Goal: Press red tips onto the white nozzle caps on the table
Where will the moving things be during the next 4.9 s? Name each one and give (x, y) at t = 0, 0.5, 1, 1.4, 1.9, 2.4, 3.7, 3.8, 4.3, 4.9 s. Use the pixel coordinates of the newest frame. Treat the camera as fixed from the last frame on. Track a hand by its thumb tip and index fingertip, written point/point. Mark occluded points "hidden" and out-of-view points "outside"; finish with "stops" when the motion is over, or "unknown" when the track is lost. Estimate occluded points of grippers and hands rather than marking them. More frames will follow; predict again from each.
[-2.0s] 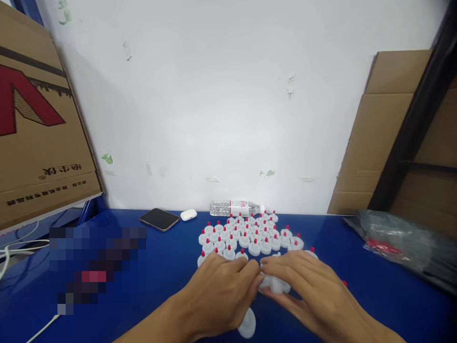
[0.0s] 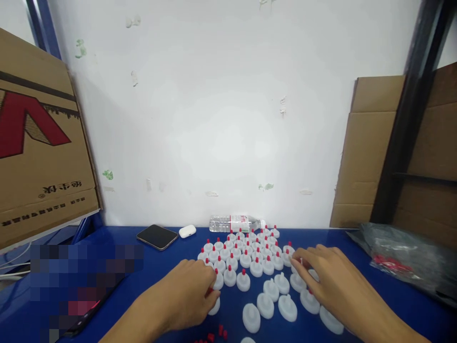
white nozzle cap: (298, 267) (271, 307) (270, 302) (315, 238) (323, 266) hidden hidden hidden hidden hidden
white nozzle cap: hidden (316, 275) (316, 275) (316, 275) (316, 275) (318, 275) (287, 275) (304, 251) (320, 271) (320, 278)
left hand: (213, 290)/(205, 302) (260, 301)/(253, 311) (260, 282)/(239, 307) (225, 284)/(217, 296) (199, 301)/(214, 307) (205, 304)/(216, 311) (252, 282)/(242, 311) (246, 277)/(233, 301) (217, 297)/(218, 307) (215, 302)/(216, 309)
right hand: (294, 259)/(293, 266) (264, 325)/(257, 289) (287, 287)/(270, 276) (310, 238)/(307, 236) (329, 260)/(328, 263) (320, 271)/(317, 272) (291, 278)/(277, 268) (301, 255)/(291, 248) (315, 261)/(315, 267) (304, 265)/(309, 270)

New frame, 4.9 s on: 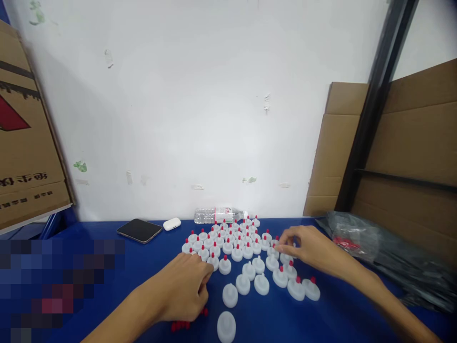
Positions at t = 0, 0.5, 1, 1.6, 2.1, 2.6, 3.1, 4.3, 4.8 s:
white nozzle cap: (280, 278) (268, 251) (253, 288) (248, 285) (254, 285) (262, 250) (278, 246) (275, 283) (275, 283)
white nozzle cap: (296, 290) (296, 290) (296, 290) (296, 290) (296, 290) (296, 290) (296, 290) (275, 252) (252, 287)
left hand: (198, 286)/(198, 291) (215, 260)/(212, 275) (238, 295)/(235, 301) (242, 276)/(228, 302) (239, 284)/(237, 297) (233, 256)/(212, 283) (213, 268)/(207, 279) (212, 272)/(207, 285) (242, 302)/(236, 298)
right hand: (277, 249)/(281, 253) (269, 247)/(273, 253) (247, 303)/(244, 289) (248, 300)/(242, 283) (247, 303)/(243, 279) (271, 256)/(258, 245) (272, 243)/(278, 247) (277, 247)/(282, 251) (251, 286)/(244, 283)

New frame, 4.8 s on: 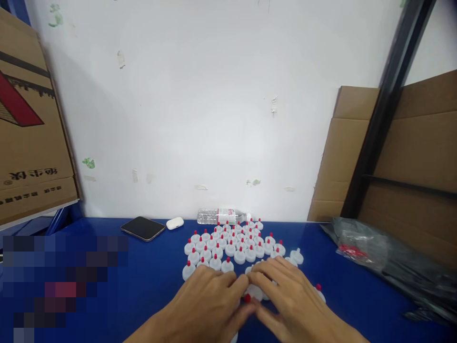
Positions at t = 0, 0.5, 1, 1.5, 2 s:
white nozzle cap: (256, 292) (256, 294) (284, 243) (296, 301) (295, 301)
left hand: (245, 306)/(239, 302) (239, 294)/(237, 309) (225, 264)/(223, 275) (214, 276)/(225, 276) (216, 295)/(219, 298)
right hand: (255, 290)/(248, 287) (248, 301)/(249, 291) (281, 246)/(281, 245) (299, 301)/(293, 296) (328, 307)/(312, 296)

